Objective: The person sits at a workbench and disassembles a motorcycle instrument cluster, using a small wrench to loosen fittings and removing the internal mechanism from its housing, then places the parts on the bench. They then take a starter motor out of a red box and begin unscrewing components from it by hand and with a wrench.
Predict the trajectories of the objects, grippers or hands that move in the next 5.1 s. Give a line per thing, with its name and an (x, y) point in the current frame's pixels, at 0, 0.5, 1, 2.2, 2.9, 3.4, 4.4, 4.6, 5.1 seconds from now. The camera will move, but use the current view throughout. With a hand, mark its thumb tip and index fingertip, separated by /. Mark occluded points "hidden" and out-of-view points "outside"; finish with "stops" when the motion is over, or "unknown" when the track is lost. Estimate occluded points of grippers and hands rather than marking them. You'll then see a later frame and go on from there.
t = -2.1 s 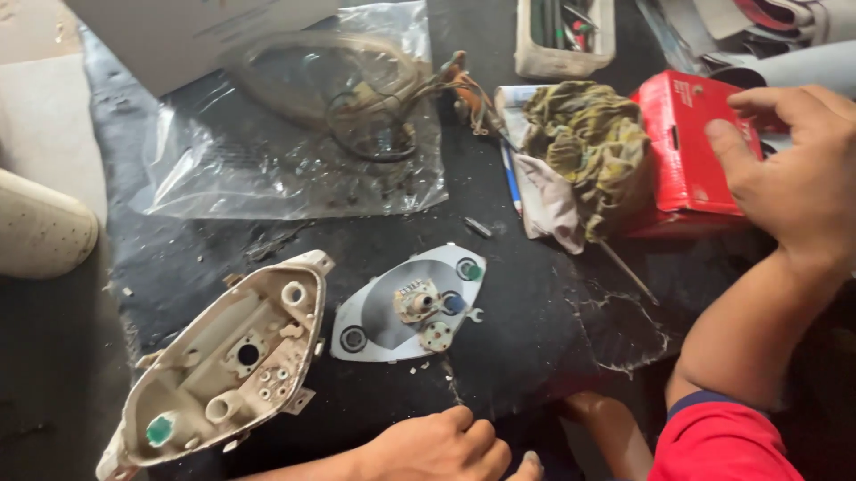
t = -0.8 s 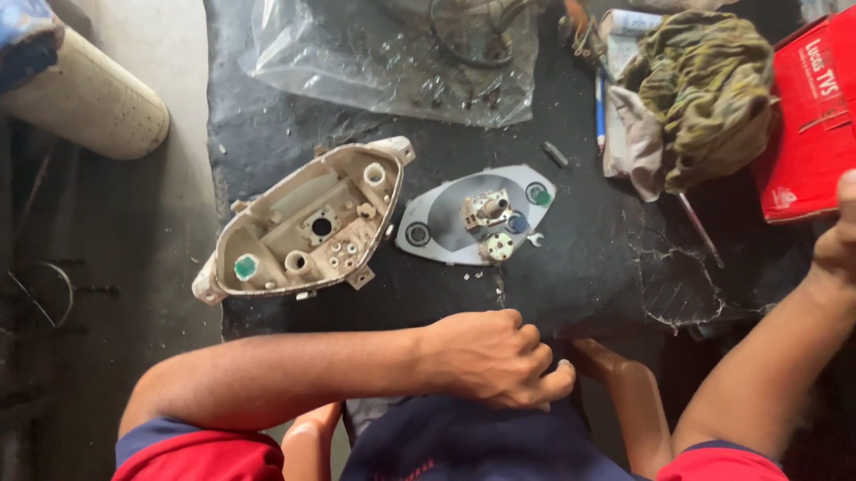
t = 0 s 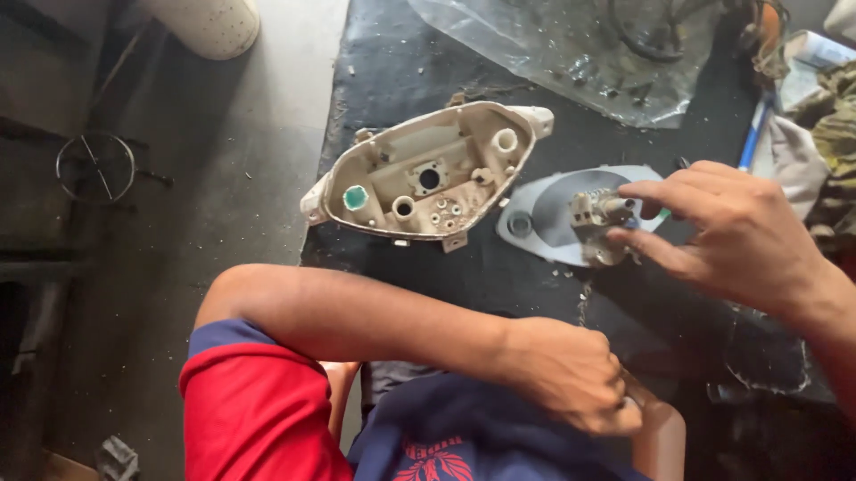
grey gauge plate with mechanism: (586, 216) (609, 188) (600, 171) (423, 202) (451, 199) (451, 199) (451, 199) (451, 199) (455, 90)
beige instrument cluster housing: (425, 176) (425, 176) (425, 176) (425, 176) (425, 176) (425, 176) (425, 176) (425, 176) (448, 117)
left hand: (602, 412)/(608, 392) (610, 419)/(608, 399) (616, 428)/(616, 402) (622, 458)/(622, 432) (616, 443)/(631, 422) (623, 444)/(634, 427) (622, 376)/(641, 314) (440, 277)/(362, 112) (419, 191)/outside
right hand: (626, 241)/(627, 193) (646, 223)/(638, 174) (647, 195)/(654, 135) (475, 220)/(448, 139) (641, 296)/(640, 277) (635, 250)/(640, 229) (708, 222)/(731, 222) (710, 224)/(732, 216) (699, 204)/(727, 198)

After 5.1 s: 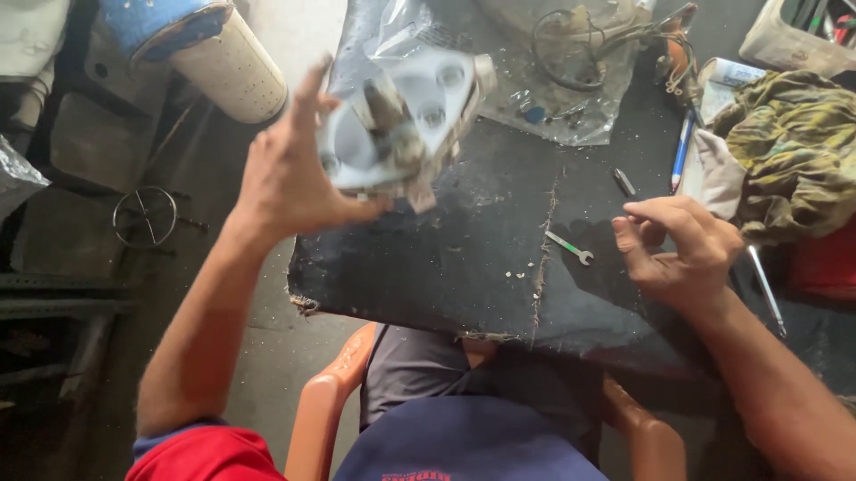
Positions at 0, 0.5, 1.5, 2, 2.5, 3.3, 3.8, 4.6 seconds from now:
red cardboard box: (824, 267) (824, 267) outside outside (830, 321) (424, 211) (436, 198) (435, 199)
grey gauge plate with mechanism: (395, 120) (444, 8) (425, 39) stops
beige instrument cluster housing: (399, 144) (442, 36) (424, 70) stops
grey metal starter motor: hidden hidden hidden hidden hidden (399, 243) (399, 243) (378, 233)
left hand: (380, 204)/(319, 57) (444, 87)/outside (551, 440)/(584, 447) (556, 410)/(581, 423) (500, 174)/(484, 140) (302, 146)/(325, 67) (339, 102)/(318, 61) (338, 98)/(298, 59)
right hand: (621, 213)/(637, 204) (604, 216)/(619, 200) outside outside (833, 466)/outside (502, 215)/(519, 136) outside/(525, 45) (429, 266)/(434, 192)

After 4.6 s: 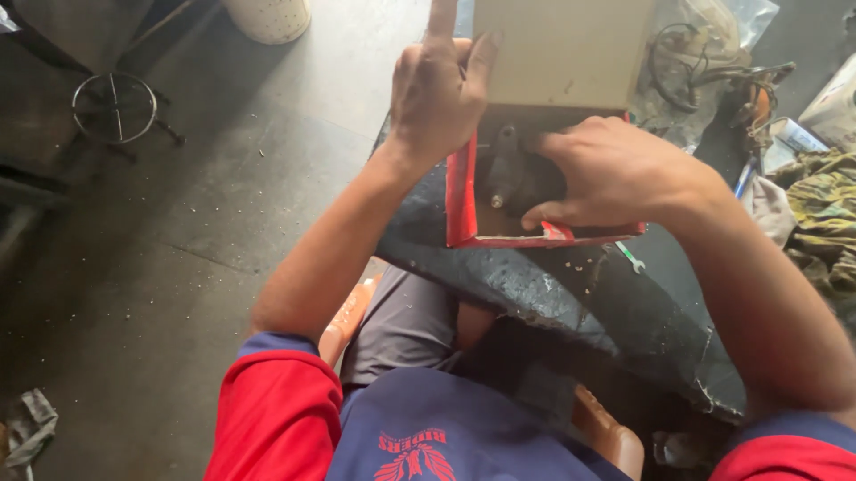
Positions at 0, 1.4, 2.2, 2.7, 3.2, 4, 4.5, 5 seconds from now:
red cardboard box: (542, 167) (468, 121) (465, 120) outside outside (830, 322) stops
grey metal starter motor: (522, 176) (632, 196) (674, 195) (674, 195) (637, 196) (626, 198) (637, 198) (623, 183)
left hand: (492, 35)/outside (379, 92)/(341, 49) (449, 154)/(234, 66) (730, 427)/(749, 220) (647, 262)/(593, 144) (591, 236)/(599, 117) (584, 237)/(617, 116) (578, 233)/(603, 118)
right hand: (529, 228)/(545, 159) (593, 213)/(617, 174) (688, 231)/(721, 157) unknown

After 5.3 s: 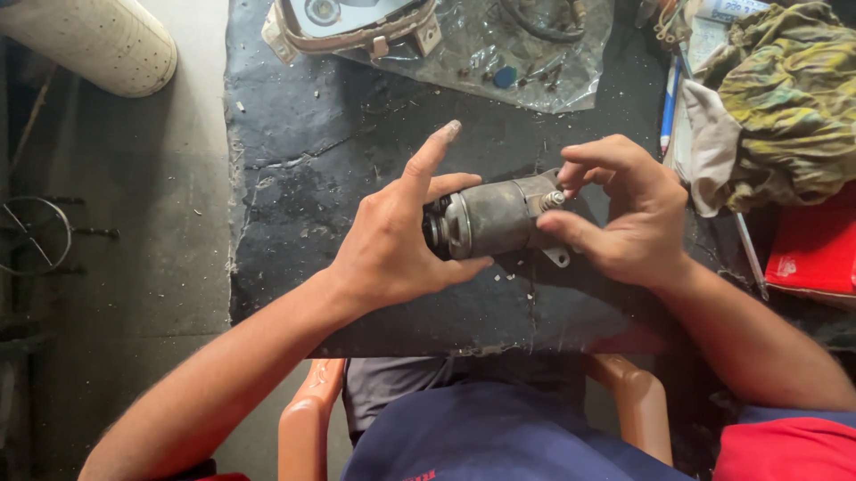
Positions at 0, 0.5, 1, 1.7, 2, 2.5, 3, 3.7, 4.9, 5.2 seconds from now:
right hand: (550, 220)/(566, 160) (555, 206)/(580, 129) (556, 209)/(572, 126) (561, 201)/(569, 134) (567, 201)/(581, 141) (548, 261)/(567, 155) (547, 236)/(581, 152) (554, 217)/(567, 155) (577, 201)/(581, 178) (551, 220)/(550, 192)

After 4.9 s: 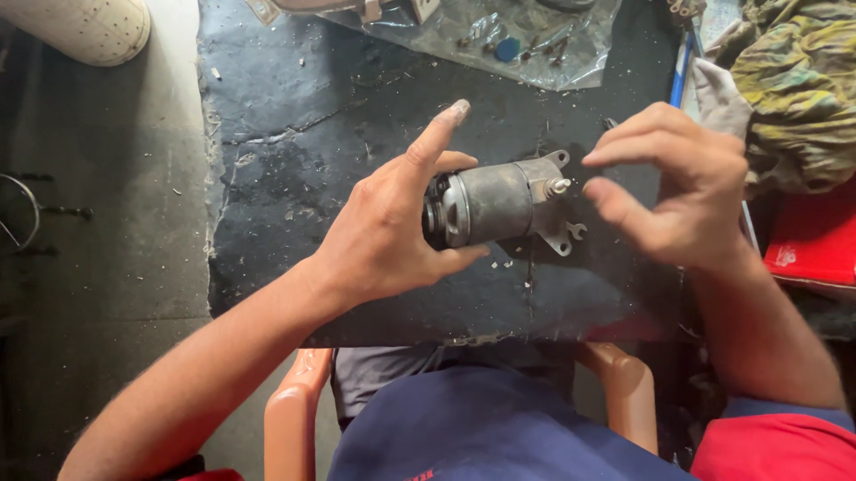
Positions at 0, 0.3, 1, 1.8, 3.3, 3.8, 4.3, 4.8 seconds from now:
grey metal starter motor: (494, 203) (494, 203) (494, 203) (494, 204) (500, 203) (504, 202) (514, 210) (546, 223)
small metal washer: (558, 187) (560, 187) (562, 189) (565, 191) (606, 170) stops
left hand: (473, 249)/(452, 100) (472, 250)/(453, 100) (472, 251)/(457, 102) (474, 251)/(454, 102) (473, 251)/(469, 111) (470, 245)/(469, 118) (482, 248)/(465, 143) (542, 279)/(478, 132)
right hand: (586, 179)/(591, 154) (557, 200)/(557, 169) (600, 170)/(611, 138) (569, 197)/(585, 168) (765, 97)/(770, 81) outside (547, 282)/(559, 161) (549, 263)/(570, 178)

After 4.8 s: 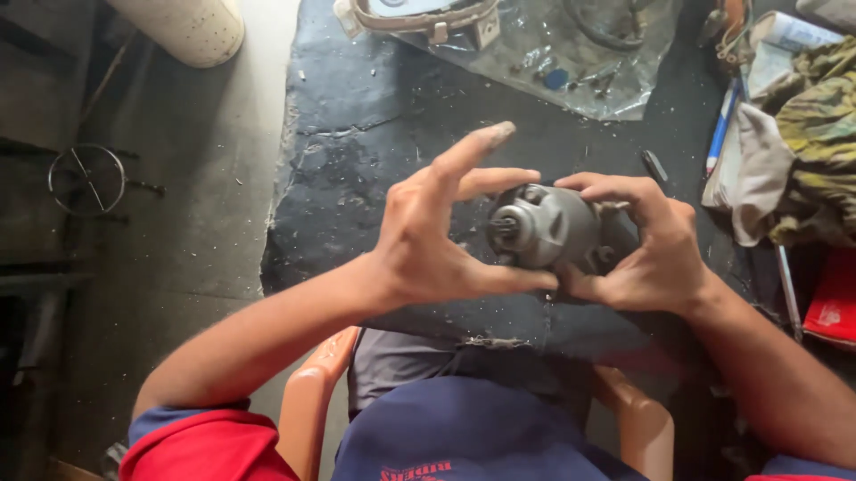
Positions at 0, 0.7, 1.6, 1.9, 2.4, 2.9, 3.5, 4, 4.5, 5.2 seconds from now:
grey metal starter motor: (551, 227) (592, 178) (546, 240) (546, 239) (533, 212) (531, 215) (529, 215) (530, 212) stops
starter motor casing bolt: hidden hidden (583, 230) (588, 233) (574, 209) (578, 205) (573, 209) (577, 202) (578, 207) (584, 200)
left hand: (541, 277)/(495, 131) (613, 238)/(600, 108) (561, 281)/(579, 210) (555, 292)/(581, 209) (543, 268)/(554, 171) stops
right hand: (555, 273)/(580, 192) (569, 258)/(600, 170) (588, 233)/(605, 211) (582, 239)/(598, 216) (573, 214)/(587, 192) (571, 219)/(592, 183) (571, 221)/(590, 183) (576, 216)/(589, 172) (579, 215)/(598, 170) (584, 217)/(605, 176)

